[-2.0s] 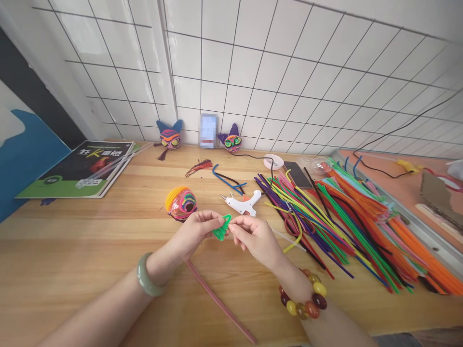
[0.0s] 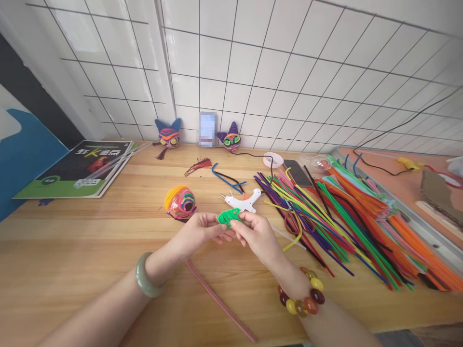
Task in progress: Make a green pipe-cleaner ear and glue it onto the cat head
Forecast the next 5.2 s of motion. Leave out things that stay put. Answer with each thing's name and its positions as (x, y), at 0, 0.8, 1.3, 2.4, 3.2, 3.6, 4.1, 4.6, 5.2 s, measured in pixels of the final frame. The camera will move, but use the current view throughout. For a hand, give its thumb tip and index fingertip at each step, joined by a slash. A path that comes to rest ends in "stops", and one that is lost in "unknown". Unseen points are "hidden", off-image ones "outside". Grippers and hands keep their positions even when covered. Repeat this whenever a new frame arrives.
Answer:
green pipe-cleaner ear: (229, 218) (229, 221) (228, 218) (227, 218) (225, 221) (226, 222) (226, 224) (226, 223) (220, 226)
left hand: (232, 228)/(234, 231) (229, 229)/(233, 234) (230, 227)/(232, 230) (229, 222)/(230, 224) (227, 220)/(231, 226) (227, 220)/(227, 222) (227, 222)/(230, 225) (229, 223)/(231, 223) (224, 214)/(227, 224)

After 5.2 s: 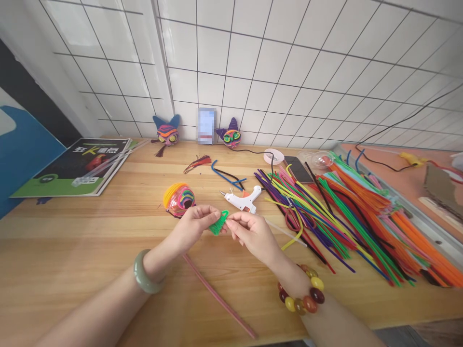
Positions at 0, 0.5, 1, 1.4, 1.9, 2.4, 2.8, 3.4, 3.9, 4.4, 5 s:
green pipe-cleaner ear: (219, 224) (221, 225) (223, 225) (220, 222) (219, 225) (219, 225) (220, 231) (221, 233) (221, 235) (222, 222) (223, 220)
left hand: (223, 212)/(226, 221) (224, 212)/(228, 225) (224, 213)/(226, 223) (222, 211)/(223, 220) (223, 213)/(225, 223) (223, 213)/(225, 223) (224, 218)/(226, 228) (227, 223)/(228, 234) (228, 224)/(229, 242) (222, 209)/(223, 218) (225, 217)/(230, 217)
right hand: (229, 221)/(225, 226) (229, 221)/(230, 229) (230, 220)/(232, 228) (229, 222)/(228, 226) (229, 224)/(228, 228) (229, 225)/(226, 229) (228, 230)/(225, 235) (228, 232)/(228, 234) (228, 230)/(227, 227) (231, 219)/(232, 226) (229, 220)/(228, 224)

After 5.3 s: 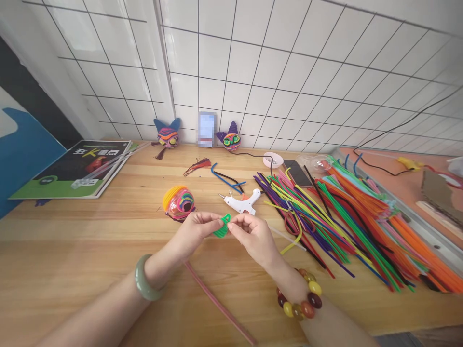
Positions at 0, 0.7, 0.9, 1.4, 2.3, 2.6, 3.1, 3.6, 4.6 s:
green pipe-cleaner ear: (223, 227) (218, 228) (218, 227) (218, 227) (222, 228) (219, 229) (220, 235) (221, 254) (227, 230)
left hand: (225, 222)/(229, 224) (221, 217)/(223, 226) (222, 217)/(224, 226) (223, 216)/(224, 226) (224, 217)/(225, 224) (223, 217)/(224, 225) (223, 223)/(226, 234) (227, 241)/(228, 252) (229, 224)/(233, 227)
right hand: (229, 224)/(230, 229) (229, 222)/(225, 229) (229, 221)/(225, 230) (229, 224)/(225, 231) (230, 224)/(228, 230) (229, 225)/(225, 231) (230, 230)/(225, 238) (227, 249)/(230, 236) (233, 217)/(230, 223)

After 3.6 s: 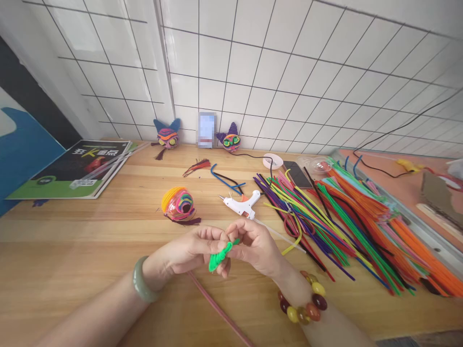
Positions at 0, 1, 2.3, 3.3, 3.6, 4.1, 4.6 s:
green pipe-cleaner ear: (220, 256) (226, 232) (223, 237) (223, 256) (224, 228) stops
left hand: (226, 243)/(227, 255) (228, 225)/(232, 228) (224, 225)/(225, 231) (227, 241)/(228, 248) (227, 224)/(230, 224) stops
right hand: (226, 251)/(229, 239) (233, 219)/(229, 225) (232, 222)/(228, 229) (229, 239)/(227, 239) (232, 221)/(230, 221) (232, 219)/(231, 226) (227, 226)/(228, 234)

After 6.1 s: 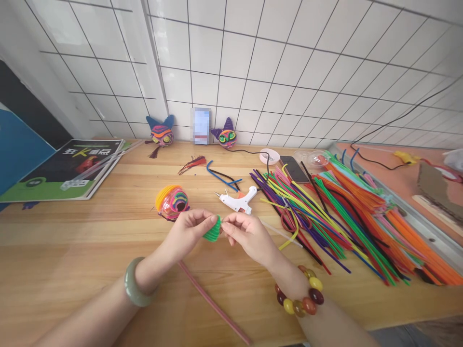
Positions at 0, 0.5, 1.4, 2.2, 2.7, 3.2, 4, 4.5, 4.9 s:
green pipe-cleaner ear: (213, 230) (212, 236) (216, 250) (214, 231) (215, 231) (214, 234) (208, 259) (215, 255) (215, 250)
left hand: (220, 219)/(221, 229) (217, 222)/(217, 232) (223, 234)/(224, 244) (220, 220)/(222, 231) (220, 221)/(217, 223) (220, 223)/(219, 225) (219, 244)/(218, 250) (220, 240)/(225, 244) (223, 234)/(220, 242)
right hand: (223, 225)/(223, 230) (224, 225)/(223, 227) (223, 237)/(222, 236) (225, 221)/(221, 224) (224, 222)/(222, 226) (223, 225)/(223, 230) (220, 246)/(222, 240) (223, 242)/(219, 237) (222, 234)/(220, 236)

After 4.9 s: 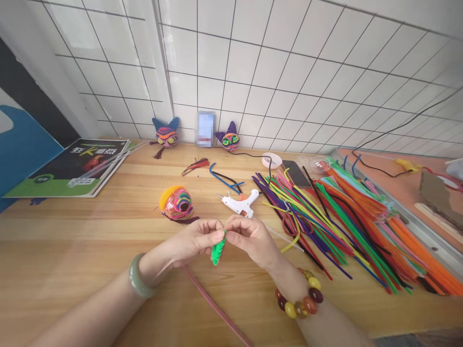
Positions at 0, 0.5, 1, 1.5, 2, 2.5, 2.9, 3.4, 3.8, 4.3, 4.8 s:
green pipe-cleaner ear: (218, 251) (224, 233) (223, 238) (220, 233) (221, 235) (222, 225) (226, 222) (226, 221) (220, 213) (222, 217) (225, 220)
left hand: (226, 234)/(223, 243) (228, 231)/(230, 232) (228, 233)/(227, 233) (225, 228)/(223, 228) (226, 229)/(225, 231) (228, 230)/(228, 230) (218, 210)/(227, 220) (224, 220)/(228, 225) (216, 215)/(217, 221) (220, 218)/(218, 224) (225, 220)/(220, 223)
right hand: (225, 235)/(223, 236) (228, 223)/(229, 224) (226, 226)/(228, 229) (230, 220)/(223, 222) (228, 223)/(224, 225) (232, 216)/(228, 220) (236, 212)/(234, 219) (235, 211)/(232, 218) (235, 212)/(232, 205) (282, 194)/(277, 190) (300, 200)/(295, 206)

